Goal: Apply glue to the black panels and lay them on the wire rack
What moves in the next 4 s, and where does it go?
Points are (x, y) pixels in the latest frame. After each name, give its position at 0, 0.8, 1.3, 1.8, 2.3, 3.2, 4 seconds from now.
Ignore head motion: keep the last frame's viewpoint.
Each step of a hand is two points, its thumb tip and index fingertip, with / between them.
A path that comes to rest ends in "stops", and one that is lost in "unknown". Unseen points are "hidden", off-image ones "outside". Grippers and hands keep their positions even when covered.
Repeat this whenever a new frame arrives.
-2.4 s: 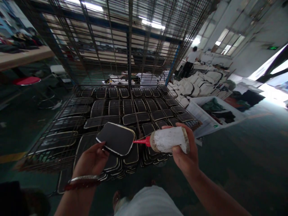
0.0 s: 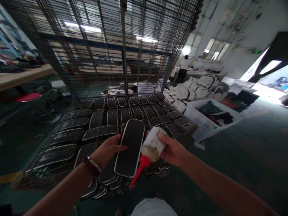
white glue bottle with red nozzle: (153, 146) (167, 112) (169, 116) (168, 126) (164, 142) (164, 153) (146, 132)
black panel with white edging: (130, 148) (125, 156) (125, 156) (126, 160) (124, 162) (118, 155) (128, 157)
left hand: (131, 150)/(131, 139) (122, 160)/(127, 150) (125, 159)/(127, 148) (126, 160)/(127, 148) (125, 159)/(126, 149) (115, 150)/(118, 141) (120, 155)/(125, 144)
right hand: (159, 135)/(152, 137) (170, 110)/(170, 100) (174, 114)/(174, 109) (173, 124)/(173, 117) (169, 142)/(168, 128) (171, 154)/(168, 134) (148, 133)/(153, 124)

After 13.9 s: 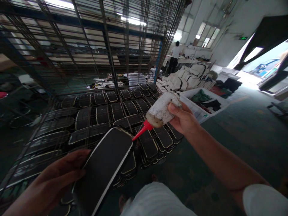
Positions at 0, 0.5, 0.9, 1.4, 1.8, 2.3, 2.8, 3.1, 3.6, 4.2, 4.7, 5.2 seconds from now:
white glue bottle with red nozzle: (162, 111) (157, 110) (151, 119) (145, 138) (140, 151) (138, 136) (135, 149) (134, 135) (140, 144) (142, 151) (140, 140) (118, 161)
black panel with white edging: hidden (106, 167) (105, 168) (102, 167) (96, 164) (86, 158) (87, 157) (96, 170) (89, 169) (90, 158) (65, 151) (102, 140)
right hand: (167, 105)/(163, 101) (161, 104)/(161, 104) (155, 114)/(156, 111) (150, 136)/(149, 121) (147, 153)/(143, 129) (143, 138)/(146, 120) (142, 149)/(141, 128) (139, 135)/(138, 116) (146, 145)/(142, 122) (148, 154)/(148, 131) (142, 136)/(140, 132) (125, 148)/(122, 146)

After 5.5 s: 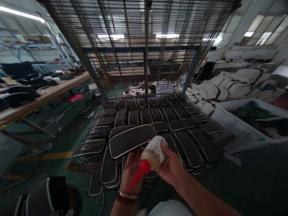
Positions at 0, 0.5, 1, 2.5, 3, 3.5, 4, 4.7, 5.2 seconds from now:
white glue bottle with red nozzle: (153, 155) (164, 150) (189, 115) (188, 118) (183, 128) (177, 142) (174, 154) (166, 150) (160, 131)
black panel with white edging: (132, 140) (141, 146) (141, 148) (143, 154) (142, 156) (138, 158) (135, 155) (135, 149) (143, 155)
left hand: (142, 157)/(136, 150) (131, 141)/(132, 133) (135, 152)/(138, 135) (139, 156)/(143, 145) (138, 157)/(141, 146) (136, 155)/(139, 145) (133, 151)/(135, 142) (131, 149)/(130, 142) (138, 156)/(139, 145)
right hand: (161, 144)/(152, 144) (167, 137)/(161, 140) (195, 110)/(187, 111) (195, 113)/(193, 112) (187, 125)/(189, 120) (184, 142)/(182, 127) (181, 160)/(178, 134) (174, 144)/(172, 136) (161, 132)/(165, 121)

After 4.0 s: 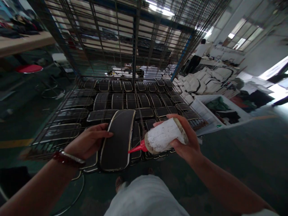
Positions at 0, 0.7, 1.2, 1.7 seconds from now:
white glue bottle with red nozzle: (163, 136) (153, 133) (148, 114) hidden
black panel with white edging: (118, 140) (118, 133) (127, 140) (119, 143)
left hand: (116, 135)/(119, 127) (114, 133)/(112, 126) (121, 141)/(123, 130) (112, 144)/(115, 132)
right hand: (170, 141)/(169, 117) (162, 127)/(160, 120) (149, 115)/(154, 105) unknown

